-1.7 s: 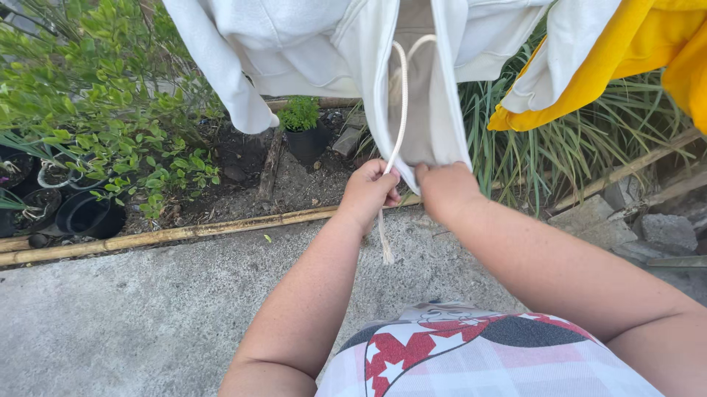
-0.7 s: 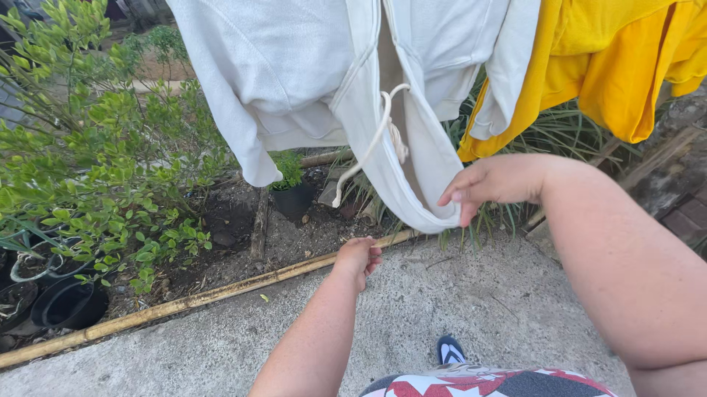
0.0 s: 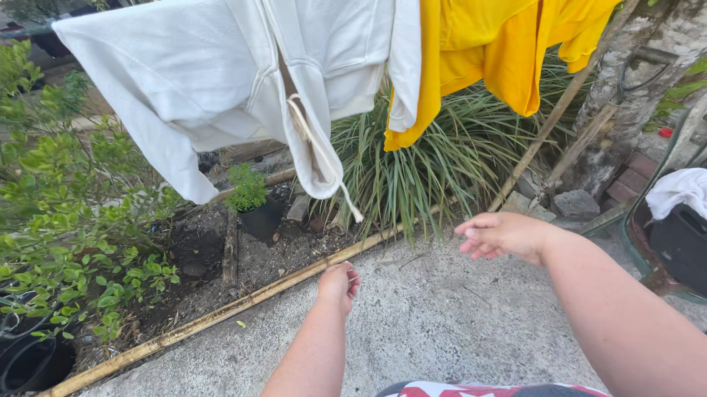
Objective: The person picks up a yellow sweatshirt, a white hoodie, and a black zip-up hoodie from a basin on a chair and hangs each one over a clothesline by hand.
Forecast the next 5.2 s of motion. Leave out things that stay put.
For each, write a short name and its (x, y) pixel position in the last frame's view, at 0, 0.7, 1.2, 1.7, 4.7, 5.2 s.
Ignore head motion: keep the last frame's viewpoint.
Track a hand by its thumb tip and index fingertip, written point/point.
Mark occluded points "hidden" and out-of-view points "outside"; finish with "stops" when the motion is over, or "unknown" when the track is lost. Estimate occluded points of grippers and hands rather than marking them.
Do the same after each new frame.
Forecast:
crumpled white garment: (679, 193) (679, 193) (679, 193) outside outside outside
black zip-up hoodie: (679, 245) (679, 245) (679, 245) (679, 245) outside outside
left hand: (348, 264)/(350, 265) (501, 265)/(503, 269) (543, 246)/(544, 249) (570, 222)/(571, 225) outside outside
right hand: (470, 234)/(458, 233) outside/(695, 292) outside outside outside outside

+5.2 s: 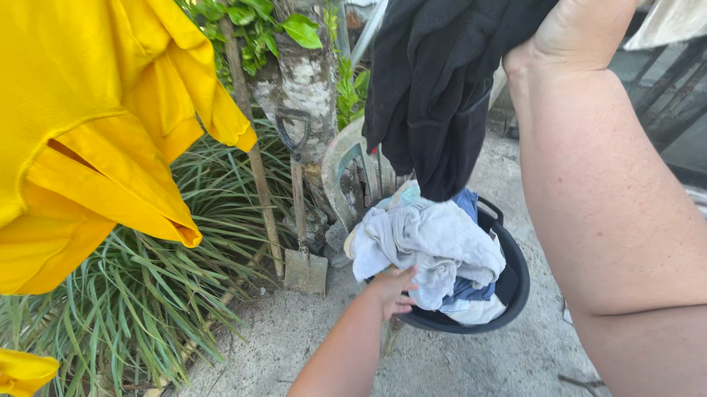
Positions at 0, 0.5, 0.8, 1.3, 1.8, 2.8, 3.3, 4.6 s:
crumpled white garment: (429, 243) (367, 323) (367, 323) hidden hidden hidden hidden hidden
black zip-up hoodie: (436, 77) (261, 209) (84, 378) outside hidden hidden hidden hidden
left hand: (419, 265)/(410, 264) (232, 296)/(244, 282) outside unknown
right hand: outside (306, 39)/(291, 35) (91, 209)/(75, 218) unknown

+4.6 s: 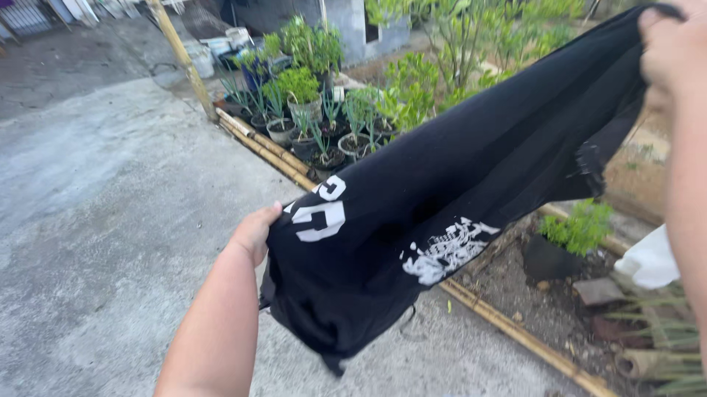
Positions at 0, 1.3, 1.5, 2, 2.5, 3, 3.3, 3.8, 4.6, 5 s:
black zip-up hoodie: (431, 198) (374, 206) (355, 196) (367, 115) (375, 215) (387, 249) (376, 133) (396, 184) (391, 133) (374, 209)
left hand: (278, 204)/(288, 209) (234, 113)/(232, 115) (223, 114)/(223, 117) (272, 162)/(269, 165) (260, 104)/(260, 113) (272, 161)/(265, 160) (239, 106)/(233, 93) (258, 108)/(257, 112) (227, 59)/(223, 53) (258, 164)/(267, 162)
right hand: (617, 34)/(616, 35) (600, 78)/(600, 86) (546, 138)/(567, 114) (472, 163)/(485, 159) (569, 126)/(563, 116) (519, 166)/(532, 156) (514, 151)/(530, 142) (612, 104)/(611, 101) (559, 174)/(560, 166) (578, 182)/(570, 175)

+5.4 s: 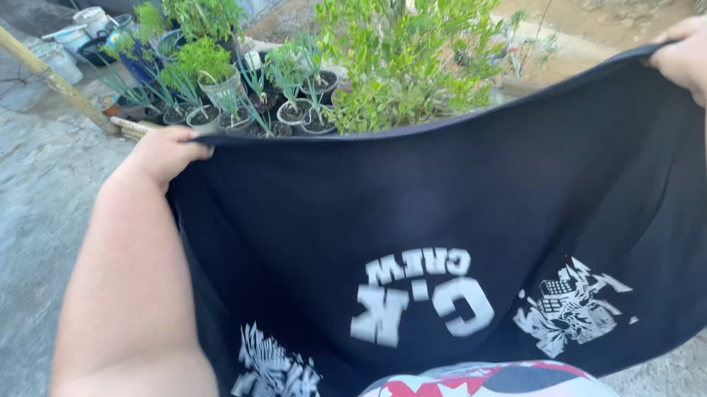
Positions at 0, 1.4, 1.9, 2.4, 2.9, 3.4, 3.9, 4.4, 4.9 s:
black zip-up hoodie: (425, 254) (496, 100) outside (528, 63) (522, 57) (528, 51) (506, 38) (512, 51) (517, 73)
left hand: (206, 152)/(206, 145) (402, 87)/(367, 48) outside outside outside outside outside outside (591, 64)/(584, 58)
right hand: (635, 57)/(633, 50) (595, 58)/(642, 16) outside outside/(696, 9) outside (475, 32)/(475, 42) outside outside outside

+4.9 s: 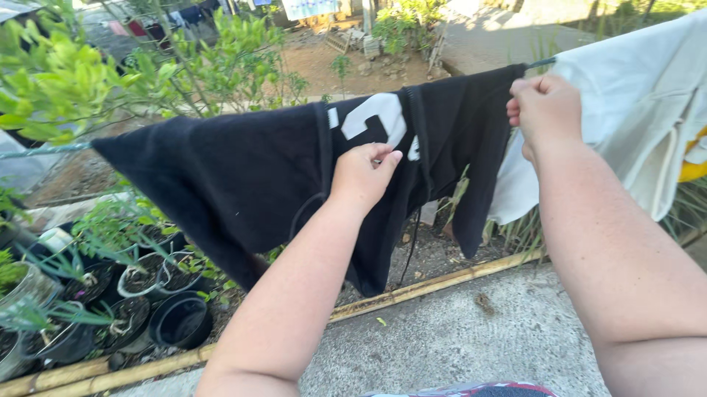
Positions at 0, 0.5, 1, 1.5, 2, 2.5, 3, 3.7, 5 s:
black zip-up hoodie: (342, 176) (337, 173) (362, 160) (353, 164) (353, 161) (348, 158) (358, 170) (347, 177) (365, 163)
left hand: (399, 155)/(390, 148) (421, 117)/(409, 117) (343, 76)/(326, 60) (283, 87)/(268, 105) (147, 170)/(144, 168) (71, 80)/(68, 79) (123, 134)/(124, 132) (364, 151)/(348, 155) (368, 103)/(363, 105)
right hand: (513, 82)/(514, 90) (502, 108)/(509, 93) (552, 32)/(556, 29) (513, 69)/(525, 66) (320, 139)/(324, 137) (351, 45)/(358, 58) (345, 91)/(342, 79) (508, 53)/(517, 48) (547, 50)/(536, 47)

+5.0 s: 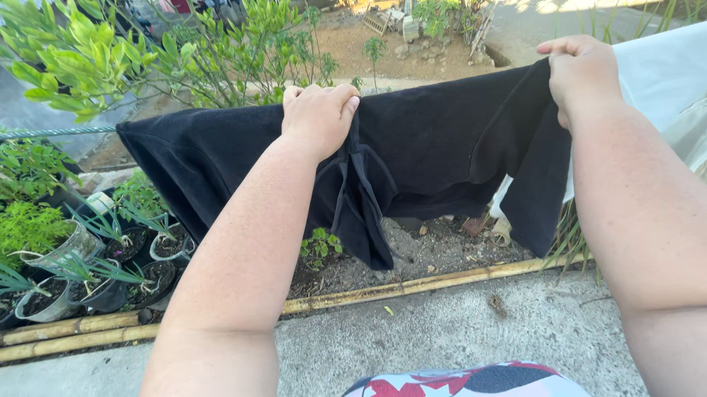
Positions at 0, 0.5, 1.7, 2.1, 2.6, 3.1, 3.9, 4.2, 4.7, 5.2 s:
black zip-up hoodie: (353, 160) (354, 157) (355, 174) (375, 181) (368, 177) (349, 202) (339, 211) (333, 209) (334, 206) (337, 211)
left hand: (356, 99)/(354, 101) (239, 186)/(236, 185) (196, 206)/(215, 203) (234, 268)/(227, 248) (354, 295)/(346, 258) (322, 292)/(338, 280) (334, 286)/(369, 280) (324, 280)/(362, 273) (330, 286)/(367, 283) (336, 287)/(372, 285)
right hand: (555, 51)/(544, 48) (510, 118)/(527, 100) (383, 232)/(393, 238) (415, 246)/(419, 248) (411, 252)/(404, 257) (430, 273)/(410, 270) (439, 246)/(435, 248) (392, 301)/(404, 275) (396, 279)/(393, 278) (395, 294)/(397, 287)

